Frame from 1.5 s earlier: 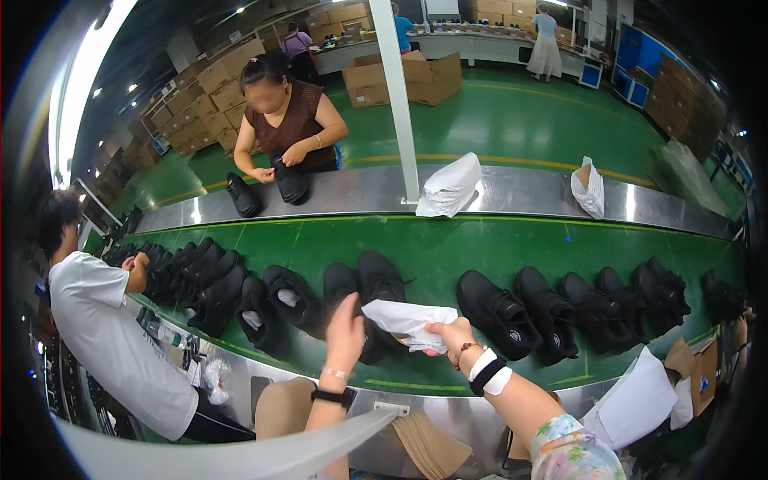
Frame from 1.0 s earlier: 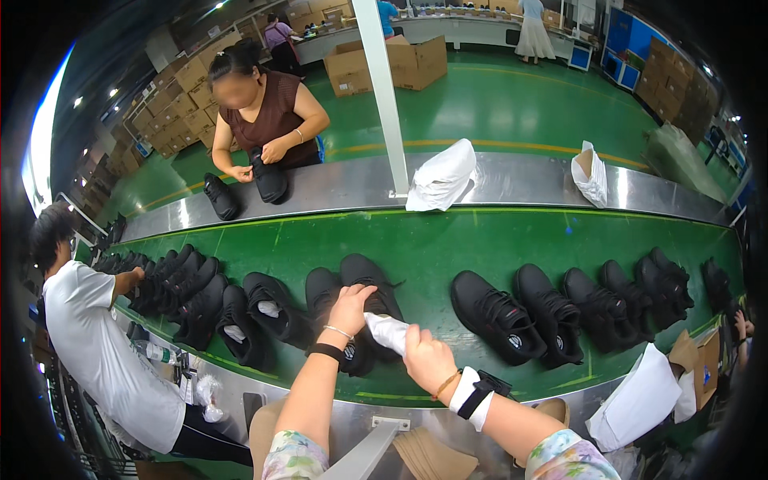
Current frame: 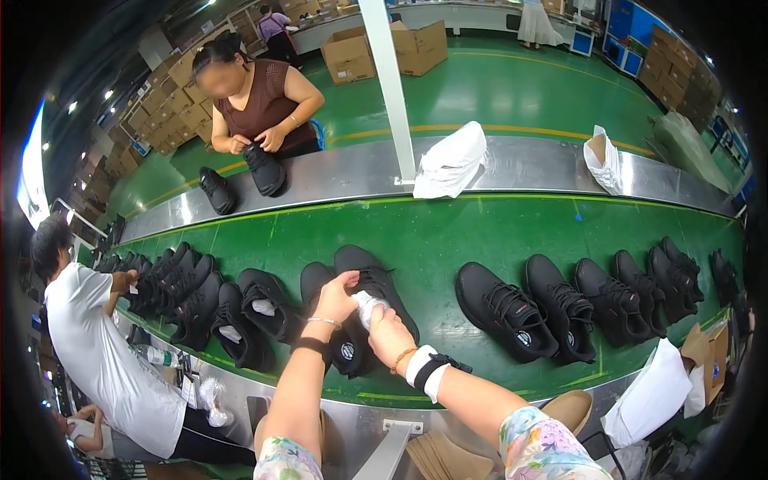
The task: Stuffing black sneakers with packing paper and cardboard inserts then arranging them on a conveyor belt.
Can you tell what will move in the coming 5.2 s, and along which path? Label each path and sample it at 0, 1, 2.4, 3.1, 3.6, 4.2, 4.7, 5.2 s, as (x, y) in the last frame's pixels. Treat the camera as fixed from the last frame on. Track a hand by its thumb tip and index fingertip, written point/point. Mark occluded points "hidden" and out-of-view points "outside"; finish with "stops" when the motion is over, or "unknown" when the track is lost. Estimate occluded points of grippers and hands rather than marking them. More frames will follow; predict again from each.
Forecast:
white paper-wrapped insert: (367, 308) (372, 305) hidden (322, 293) stops
black sneaker: (373, 288) (362, 290) (353, 288) (328, 298) stops
brown cardboard insert: hidden hidden hidden hidden (464, 473) (429, 449) (399, 477) outside
left hand: (354, 299)/(357, 274) (373, 309)/(362, 305) (347, 295)/(348, 277) (254, 405)/(243, 387) (464, 466)/(448, 461) (406, 454)/(415, 450) outside outside
right hand: (375, 334)/(381, 313) (369, 330)/(372, 315) (355, 318)/(356, 319) (619, 345)/(611, 317) (522, 478)/(527, 462) (424, 469)/(415, 451) (427, 456)/(426, 432) (628, 393)/(645, 379)

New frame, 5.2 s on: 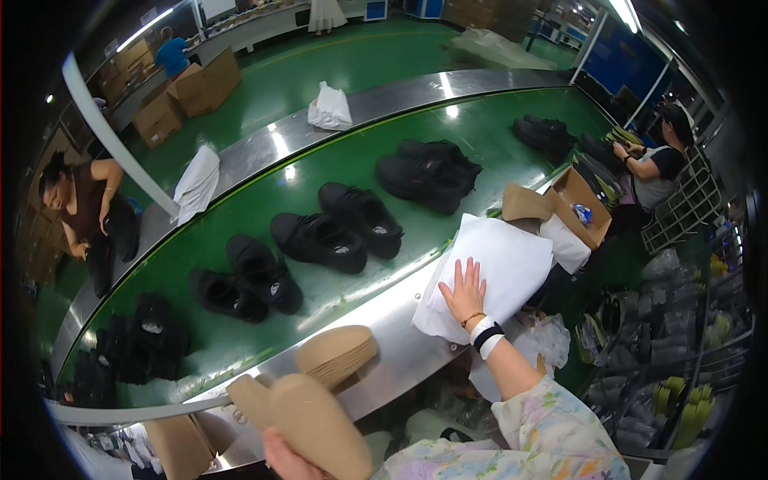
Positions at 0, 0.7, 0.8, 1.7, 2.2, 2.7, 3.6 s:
brown cardboard insert: (317, 425) (416, 339) (423, 334) (239, 344) hidden hidden hidden
white packing paper sheet: (488, 274) (442, 325) (435, 338) (295, 338) outside outside (96, 440)
left hand: (274, 428)/(286, 427) (405, 342)/(409, 335) (408, 339)/(408, 329) (320, 474)/(253, 455) outside/(211, 478) outside (105, 452)/(105, 427)
right hand: (444, 286)/(459, 264) (458, 373)/(453, 346) (439, 399)/(434, 368) (320, 391)/(298, 313) outside/(198, 467) outside/(138, 467) (108, 417)/(107, 417)

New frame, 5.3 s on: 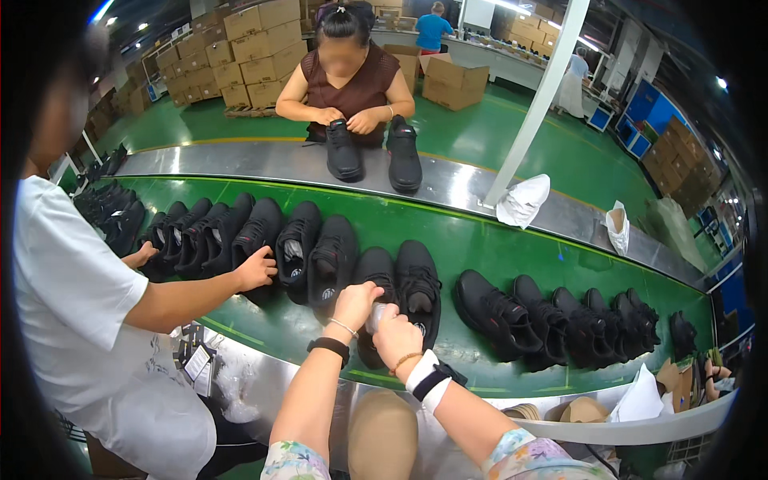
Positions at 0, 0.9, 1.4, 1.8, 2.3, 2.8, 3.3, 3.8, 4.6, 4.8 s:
black sneaker: (376, 282) (375, 283) (552, 367) stops
brown cardboard insert: hidden hidden (525, 439) (525, 439) (511, 435) (504, 422) (514, 442) (600, 441) (629, 402) (633, 397)
white packing paper sheet: (637, 397) (637, 397) (637, 397) (637, 397) (637, 397) (637, 397) (637, 397) (647, 407) (649, 417) (643, 420)
left hand: (381, 290)/(375, 291) (372, 289)/(368, 289) outside/(434, 447) (493, 463)/(488, 453) (499, 426)/(501, 419) (497, 426)/(495, 424) (511, 464)/(506, 460) (595, 430)/(595, 430) (625, 411)/(622, 407) (627, 405)/(624, 402)
right hand: (379, 330)/(394, 314) (357, 313)/(360, 318) outside (604, 422)/(600, 411) (499, 421)/(493, 407) (503, 418)/(498, 407) (518, 407)/(520, 398) (629, 394)/(640, 383) (634, 437)/(641, 421) (641, 428)/(642, 417)

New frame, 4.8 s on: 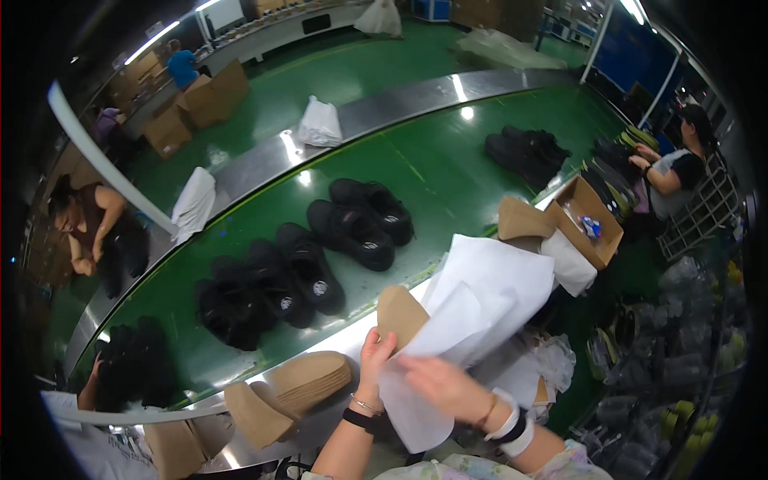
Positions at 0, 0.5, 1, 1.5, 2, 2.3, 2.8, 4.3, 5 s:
brown cardboard insert: (402, 317) (297, 326) (262, 325) (232, 284) (187, 320) (178, 310) hidden hidden (197, 299)
white packing paper sheet: (446, 342) (358, 356) (300, 374) (276, 335) (223, 372) (225, 367) (216, 374) (211, 393) (225, 301)
left hand: (391, 335)/(390, 329) (293, 351)/(314, 338) (251, 359)/(273, 349) (173, 358)/(182, 348) (210, 390)/(234, 336) (229, 392)/(240, 345) (204, 368)/(220, 349) (226, 403)/(223, 384) (211, 309)/(227, 309)
right hand: (414, 374)/(409, 353) (339, 395)/(312, 386) (311, 391)/(303, 342) (292, 333)/(260, 279) (236, 338)/(226, 324) (240, 319)/(239, 317) (298, 395)/(276, 386) (251, 375)/(236, 381) (234, 316)/(246, 286)

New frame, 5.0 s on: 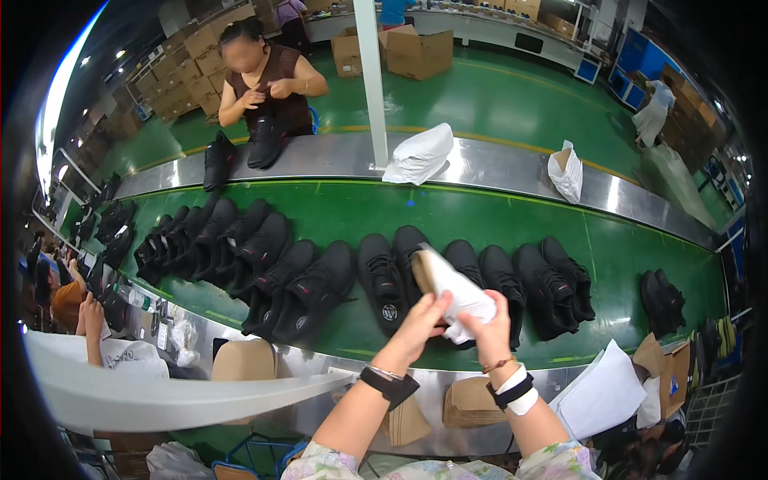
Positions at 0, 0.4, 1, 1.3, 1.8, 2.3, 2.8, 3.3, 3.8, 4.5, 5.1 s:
black sneaker: (382, 283) (378, 277) (374, 274) (374, 274) (363, 266) (361, 276) (358, 275) (355, 277) (350, 278) (337, 276) (330, 281)
brown cardboard insert: (422, 271) (450, 273) (443, 253) (422, 256) (391, 298) (406, 328) hidden hidden hidden hidden hidden
white packing paper sheet: (457, 295) (478, 299) (461, 285) (442, 281) (433, 312) (411, 311) (388, 302) (379, 310) (368, 302) (353, 293) (343, 297)
left hand: (440, 295)/(443, 298) (391, 296)/(387, 299) (422, 305)/(420, 298) (435, 318)/(443, 305) (370, 304)/(368, 280) (364, 286)/(357, 282) (363, 290)/(355, 286) (356, 294)/(350, 286) (352, 297)/(346, 290) (337, 293)/(333, 289) (333, 294)/(326, 287)
right hand: (462, 317)/(484, 293) (486, 319)/(500, 299) (463, 299)/(479, 294) (444, 303)/(457, 299) (447, 327)/(463, 301) (427, 313)/(441, 298) (411, 310)/(419, 297) (392, 333)/(401, 312) (378, 315)/(382, 301) (360, 309)/(351, 295) (339, 312)/(341, 304)

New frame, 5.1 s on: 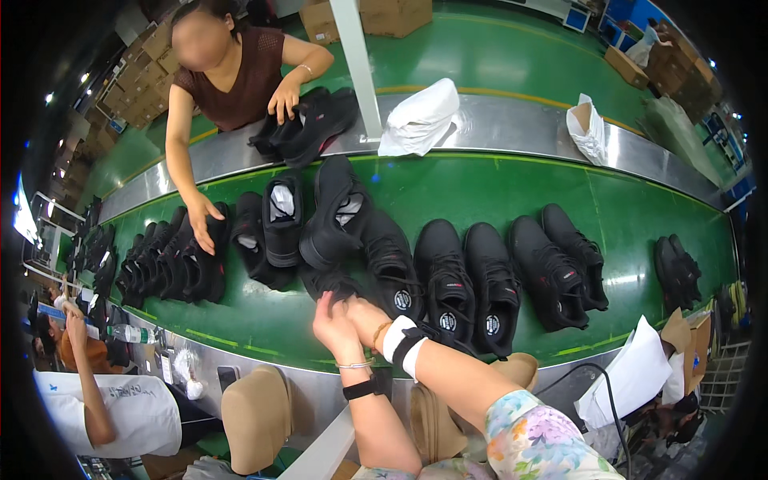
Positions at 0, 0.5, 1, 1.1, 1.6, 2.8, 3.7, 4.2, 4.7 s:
black sneaker: (332, 287) (329, 293) (314, 298) stops
white packing paper sheet: (350, 305) (343, 305) (325, 324) stops
brown cardboard insert: (524, 424) (524, 424) (524, 424) (524, 424) (522, 418) (646, 425) (628, 375) hidden hidden
white packing paper sheet: (624, 376) (624, 376) (624, 376) (624, 376) (624, 376) (624, 376) (609, 399) (577, 403) (609, 356)
left hand: (338, 302)/(329, 293) (334, 318)/(341, 315) (353, 314)/(320, 307) (401, 316)/(370, 297) (547, 373)/(530, 365) (534, 394)/(536, 379) (592, 378)/(596, 377) (589, 379)/(593, 377) (571, 410)/(568, 397)
right hand: (348, 320)/(348, 310) (344, 325)/(344, 314) (506, 363)/(519, 324) (497, 383)/(514, 344) (524, 410)/(549, 384) (573, 375)/(588, 360) (613, 436)/(618, 417) (604, 426)/(634, 379) (623, 397)/(669, 353)

